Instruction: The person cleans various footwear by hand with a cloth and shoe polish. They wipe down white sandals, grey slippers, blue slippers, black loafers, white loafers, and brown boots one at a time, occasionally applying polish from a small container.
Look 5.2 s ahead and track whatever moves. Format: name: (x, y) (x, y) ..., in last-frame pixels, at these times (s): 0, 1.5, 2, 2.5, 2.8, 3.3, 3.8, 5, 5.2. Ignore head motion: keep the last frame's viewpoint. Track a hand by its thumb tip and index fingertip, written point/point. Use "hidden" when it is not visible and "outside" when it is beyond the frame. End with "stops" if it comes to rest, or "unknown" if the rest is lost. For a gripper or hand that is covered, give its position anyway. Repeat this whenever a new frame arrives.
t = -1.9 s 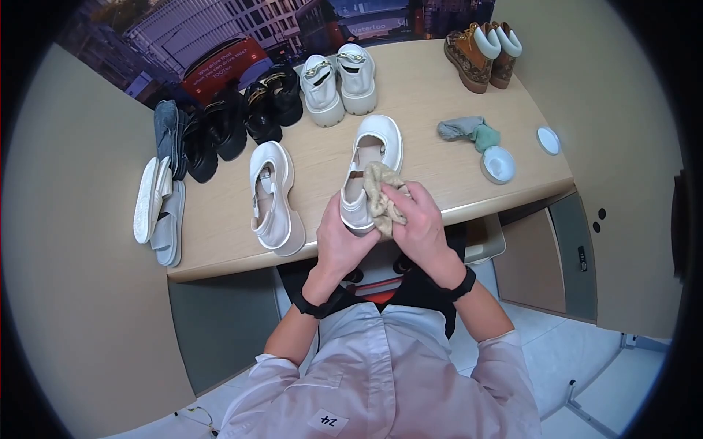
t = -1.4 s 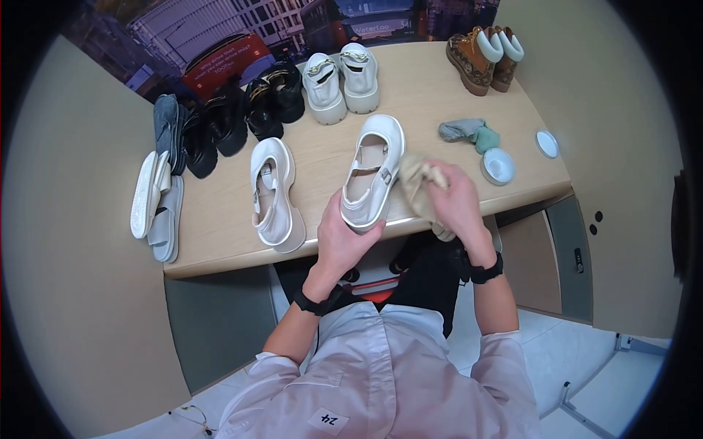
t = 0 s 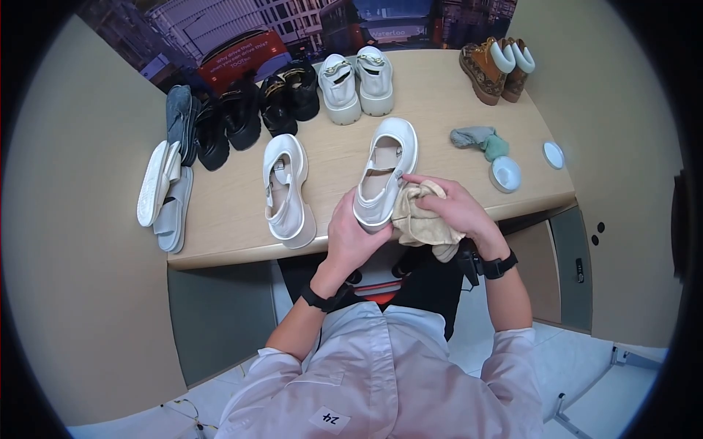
white Mary Jane shoe: (384, 173) (386, 173) (383, 176) (385, 177) (389, 176) (395, 175) (393, 190) (385, 176) (379, 178)
beige cloth: (424, 219) (445, 182) (411, 158) (374, 130) (381, 135) (391, 128) (366, 180) (482, 112) (478, 151)
left hand: (389, 225)/(363, 187) (390, 224)/(365, 189) (388, 226)/(365, 191) (390, 225)/(363, 186) (386, 223)/(363, 186) (388, 223)/(367, 184) (393, 223)/(368, 193) (390, 225)/(357, 191) (387, 230)/(350, 196)
right hand: (418, 199)/(403, 182) (448, 169)/(446, 153) (422, 166)/(411, 146) (392, 129)/(373, 127) (392, 132)/(379, 131) (406, 126)/(390, 125) (386, 183)/(366, 183) (484, 94)/(478, 78) (476, 128)/(475, 115)

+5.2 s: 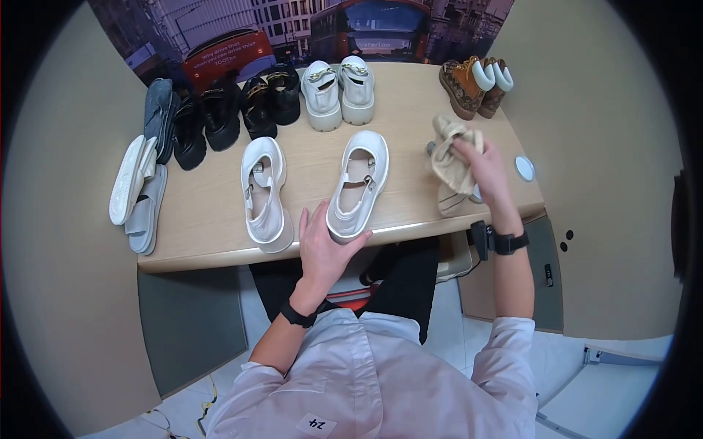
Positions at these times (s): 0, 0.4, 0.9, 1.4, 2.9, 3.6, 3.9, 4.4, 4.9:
white Mary Jane shoe: (358, 185) (362, 186) (360, 187) (360, 185) (388, 159) stops
white Mary Jane shoe: (265, 194) (265, 194) (265, 194) (265, 194) (264, 192) (300, 199) (305, 196) stops
beige cloth: (454, 162) (418, 175) (421, 170) (510, 128) (497, 160) stops
small round polish tin: (478, 192) (478, 192) (478, 192) (478, 192) (478, 192) (478, 192) (478, 192) (480, 184) (432, 242)
left hand: (366, 236)/(330, 202) (366, 243)/(338, 206) (371, 241)/(342, 205) (372, 241)/(344, 206) (286, 237)/(243, 214) (257, 233)/(252, 190) (275, 235)/(254, 191) (294, 278)/(285, 259) (382, 225)/(423, 242)
right hand: (455, 142)/(454, 129) (422, 181)/(428, 159) (426, 195)/(434, 163) (518, 139)/(524, 121) (416, 193)/(456, 155) (408, 190)/(451, 154) (478, 164)/(494, 152) (470, 194)/(497, 161) (428, 270)/(455, 196)

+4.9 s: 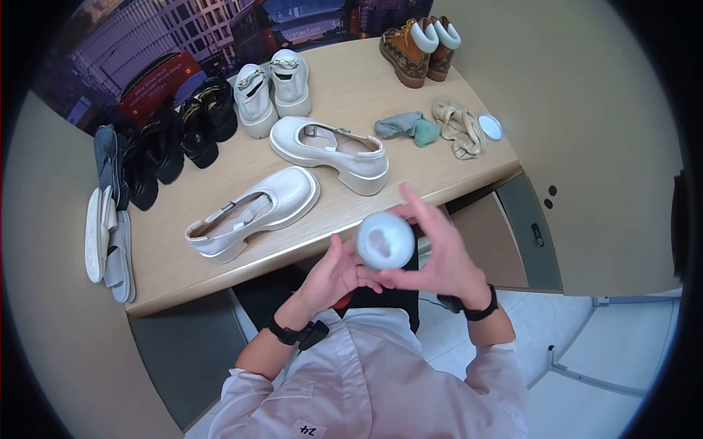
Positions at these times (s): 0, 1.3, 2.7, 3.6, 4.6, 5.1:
grey-green cloth: (408, 127) (472, 196) (421, 239) (488, 237) (372, 215) (270, 189)
small round polish tin: (386, 241) (325, 256) (333, 241) (436, 160) (424, 160) (424, 160)
left hand: (329, 231)/(383, 237) (289, 241)/(339, 236) (341, 259)/(321, 214) (447, 180)/(420, 149) (224, 274)/(175, 238) (235, 252)/(208, 226)
right hand: (387, 272)/(401, 184) (483, 170)/(455, 164) (422, 225)/(404, 216) (498, 223)/(487, 219) (362, 219)/(358, 192) (289, 196)/(267, 187)

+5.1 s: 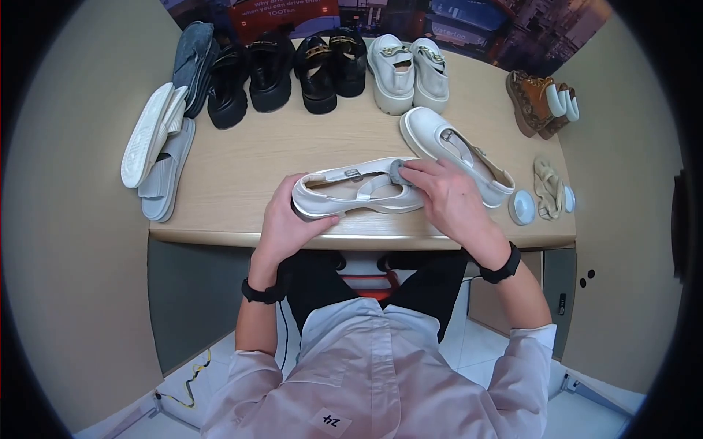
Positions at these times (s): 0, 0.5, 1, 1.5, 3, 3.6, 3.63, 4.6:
white Mary Jane shoe: (360, 189) (365, 188) (360, 185) (366, 186) (367, 182) (364, 188) (363, 187) (341, 190)
grey-green cloth: (400, 172) (438, 177) (407, 162) (420, 192) (302, 214) (459, 171) (459, 174) (366, 155)
left hand: (335, 220)/(312, 178) (336, 218)/(313, 181) (337, 216)/(312, 184) (339, 219)/(317, 185) (323, 216)/(314, 193) (335, 223)/(317, 181) (334, 223)/(315, 181) (332, 223)/(305, 184)
right hand: (426, 191)/(408, 172) (457, 190)/(446, 175) (430, 180)/(414, 161) (423, 215)/(422, 186) (310, 237)/(300, 208) (459, 172)/(461, 146) (457, 175)/(459, 149) (372, 153)/(363, 146)

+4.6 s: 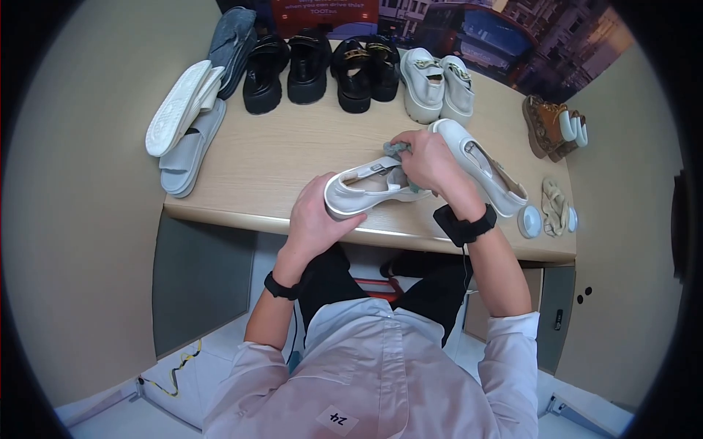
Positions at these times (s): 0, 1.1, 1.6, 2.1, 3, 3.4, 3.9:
white Mary Jane shoe: (481, 166) (481, 166) (481, 166) (481, 166) (481, 166) (481, 166) (437, 188)
white Mary Jane shoe: (373, 184) (380, 189) (386, 179) (344, 157) stops
grey-green cloth: (399, 156) (357, 171) (412, 94) (510, 217) (548, 194) (513, 202) (512, 210)
left hand: (362, 215)/(341, 175) (361, 218)/(341, 185) (364, 215)/(340, 178) (347, 204)/(304, 180) (437, 246)/(433, 221) (484, 239)/(473, 192) (432, 243)/(407, 187)
right hand: (406, 154)/(397, 147) (352, 177)/(333, 179) (411, 91)/(384, 69) (513, 212)/(506, 187) (554, 188)/(550, 175) (517, 191)/(513, 178) (515, 201)/(513, 185)

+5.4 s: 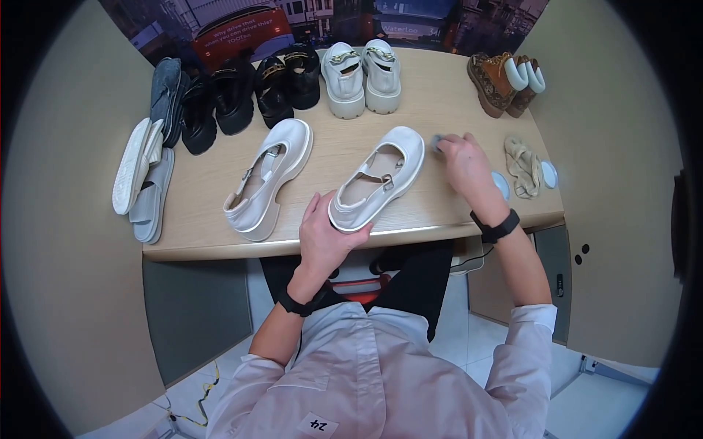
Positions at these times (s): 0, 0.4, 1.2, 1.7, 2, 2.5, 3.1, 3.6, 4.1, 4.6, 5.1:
white Mary Jane shoe: (377, 180) (374, 185) (376, 179) (374, 179) (375, 178) (375, 176) (372, 173) (378, 187) (379, 184) (362, 186) (363, 176)
grey-green cloth: (438, 144) (395, 131) (408, 133) (411, 148) (402, 179) (364, 214) (354, 238) (428, 136) (457, 196) (423, 250) (362, 241)
left hand: (368, 226)/(344, 196) (368, 225)/(340, 195) (366, 226)/(339, 192) (370, 226)/(341, 193) (370, 227)/(342, 194) (365, 224)/(344, 194) (356, 220)/(342, 199) (364, 237)/(336, 191) (340, 203)/(318, 175) (309, 211)/(314, 185) (373, 248)/(335, 206)
right hand: (452, 155)/(440, 144) (419, 140)/(401, 127) (429, 145)/(413, 134) (424, 169)/(416, 147) (408, 198)/(404, 174) (372, 237)/(366, 207) (361, 239)/(352, 209) (429, 131)/(418, 117) (458, 190)/(450, 174) (420, 244)/(413, 225) (383, 261)/(366, 244)

